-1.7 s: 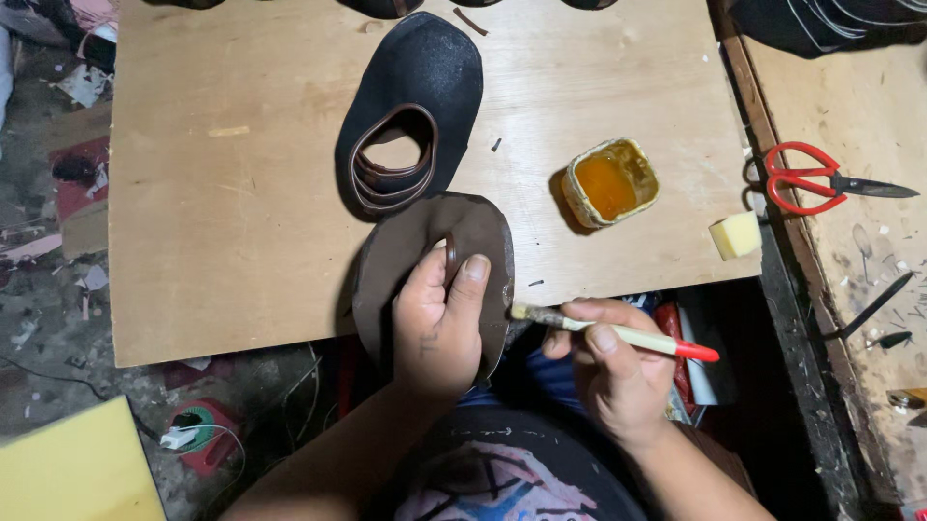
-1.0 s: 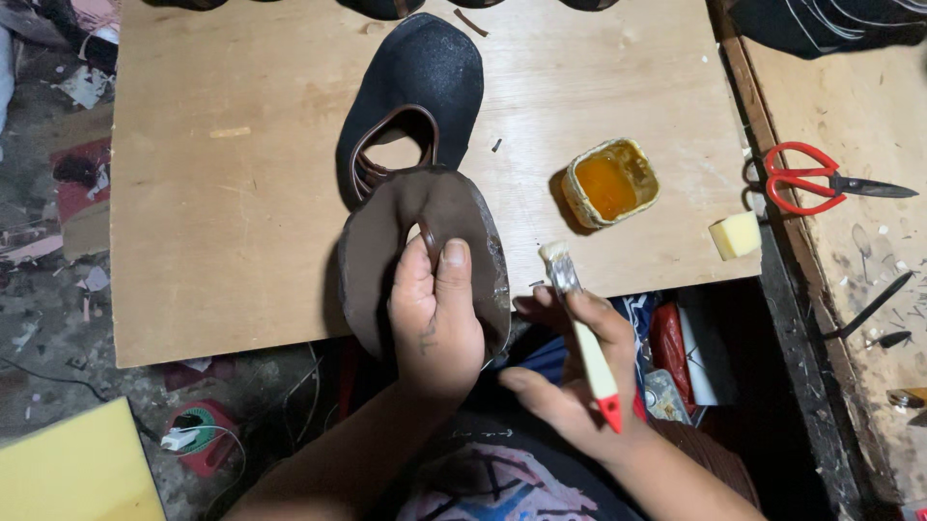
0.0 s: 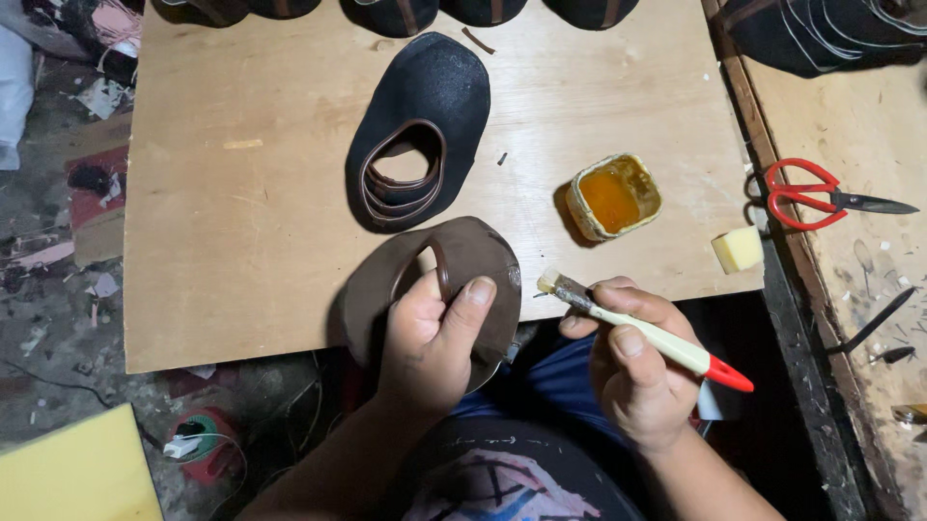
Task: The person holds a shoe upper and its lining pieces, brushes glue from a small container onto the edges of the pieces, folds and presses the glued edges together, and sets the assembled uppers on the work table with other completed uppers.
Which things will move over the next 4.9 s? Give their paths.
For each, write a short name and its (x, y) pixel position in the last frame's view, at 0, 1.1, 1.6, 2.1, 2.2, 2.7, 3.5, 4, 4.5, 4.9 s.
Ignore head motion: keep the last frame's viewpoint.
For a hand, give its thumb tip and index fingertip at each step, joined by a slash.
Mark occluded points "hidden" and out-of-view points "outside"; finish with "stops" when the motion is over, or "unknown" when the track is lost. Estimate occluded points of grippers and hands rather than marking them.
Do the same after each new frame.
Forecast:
brown shoe upper: (432, 289) (426, 281) (434, 280) (438, 278) (436, 278) (436, 277) (444, 263) (447, 279) (468, 266) (504, 277)
glue brush with red-tipped handle: (645, 331) (640, 192) (673, 266) (639, 316) (619, 329) (609, 348) (561, 309) (567, 318) (645, 273) (627, 196)
left hand: (487, 288)/(507, 277) (483, 312)/(474, 262) (495, 289)/(500, 264) (507, 293)/(509, 274) (506, 291)/(509, 270) (503, 289)/(505, 270) (478, 278)/(458, 228) (435, 251)/(435, 219) (474, 291)/(466, 220) (521, 318)/(525, 258)
right hand: (618, 335)/(604, 300) (616, 201)/(637, 197) (633, 265)/(626, 253) (582, 311)/(586, 293) (567, 324)/(571, 308) (552, 338)/(557, 321) (513, 343)/(568, 269) (523, 340)/(573, 298) (612, 285)/(641, 226) (613, 197)/(638, 168)

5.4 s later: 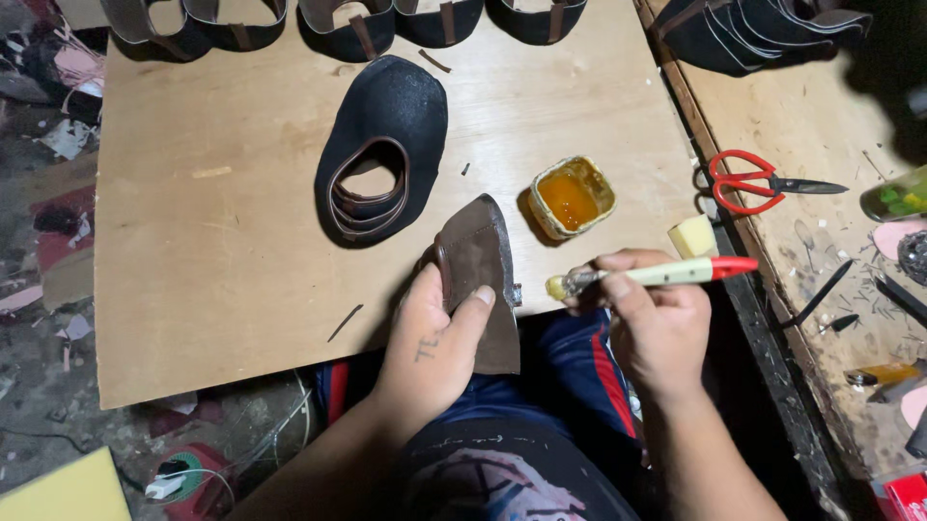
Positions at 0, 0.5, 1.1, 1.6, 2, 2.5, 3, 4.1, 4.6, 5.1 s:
brown shoe upper: (481, 282) (506, 280) (541, 256) (531, 250) (529, 218) (532, 215) (529, 257) (530, 275) (518, 260) (521, 279)
glue brush with red-tipped handle: (652, 276) (644, 323) (682, 308) (645, 307) (677, 284) (676, 298) (688, 302) (661, 285) (651, 320) (679, 291)
left hand: (487, 293)/(491, 253) (512, 296)/(510, 252) (544, 268)/(534, 223) (535, 267)/(522, 220) (536, 289)/(529, 202) (540, 276)/(557, 246) (542, 264)/(558, 259) (541, 247)/(555, 213) (533, 233)/(543, 199) (540, 263)/(555, 230)
right hand: (613, 280)/(604, 267) (589, 317)/(591, 302) (616, 309)/(617, 296) (588, 316)/(590, 305) (626, 290)/(626, 274) (620, 298)/(626, 283) (628, 292)/(636, 270) (619, 285)/(626, 253) (596, 308)/(595, 291) (611, 276)/(615, 259)

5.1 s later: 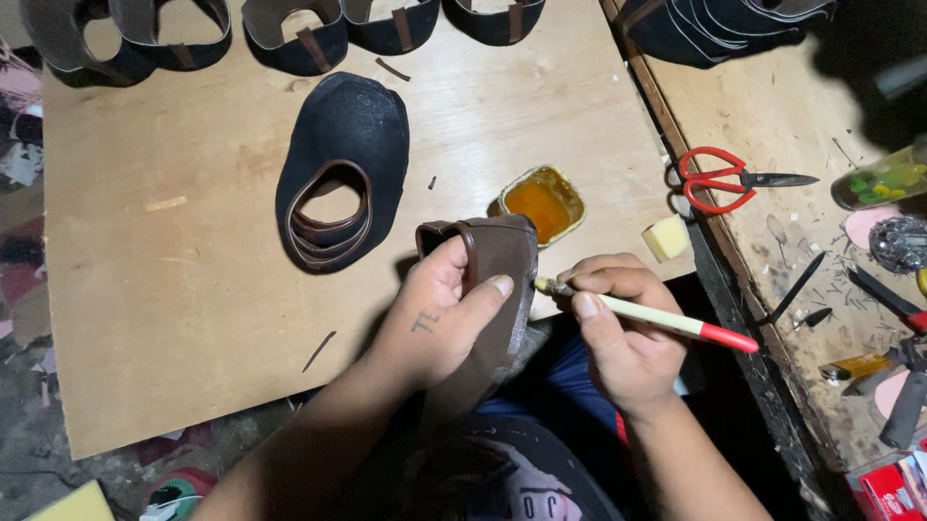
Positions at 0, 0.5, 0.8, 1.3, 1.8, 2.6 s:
brown shoe upper: (488, 304) (479, 281) (476, 278) (465, 273) (491, 311) (486, 279)
glue brush with red-tipped handle: (646, 314) (611, 338) (613, 367) (609, 376) (652, 233) (590, 231)
left hand: (507, 286)/(521, 250) (492, 288)/(502, 225) (490, 280)/(492, 218) (482, 265)/(472, 197) (493, 337)/(524, 277) (491, 361)/(505, 354)
right hand: (579, 296)/(582, 280) (554, 331)/(554, 317) (554, 344)/(555, 328) (553, 358)/(554, 344) (619, 228)/(624, 215) (555, 298)/(543, 243)

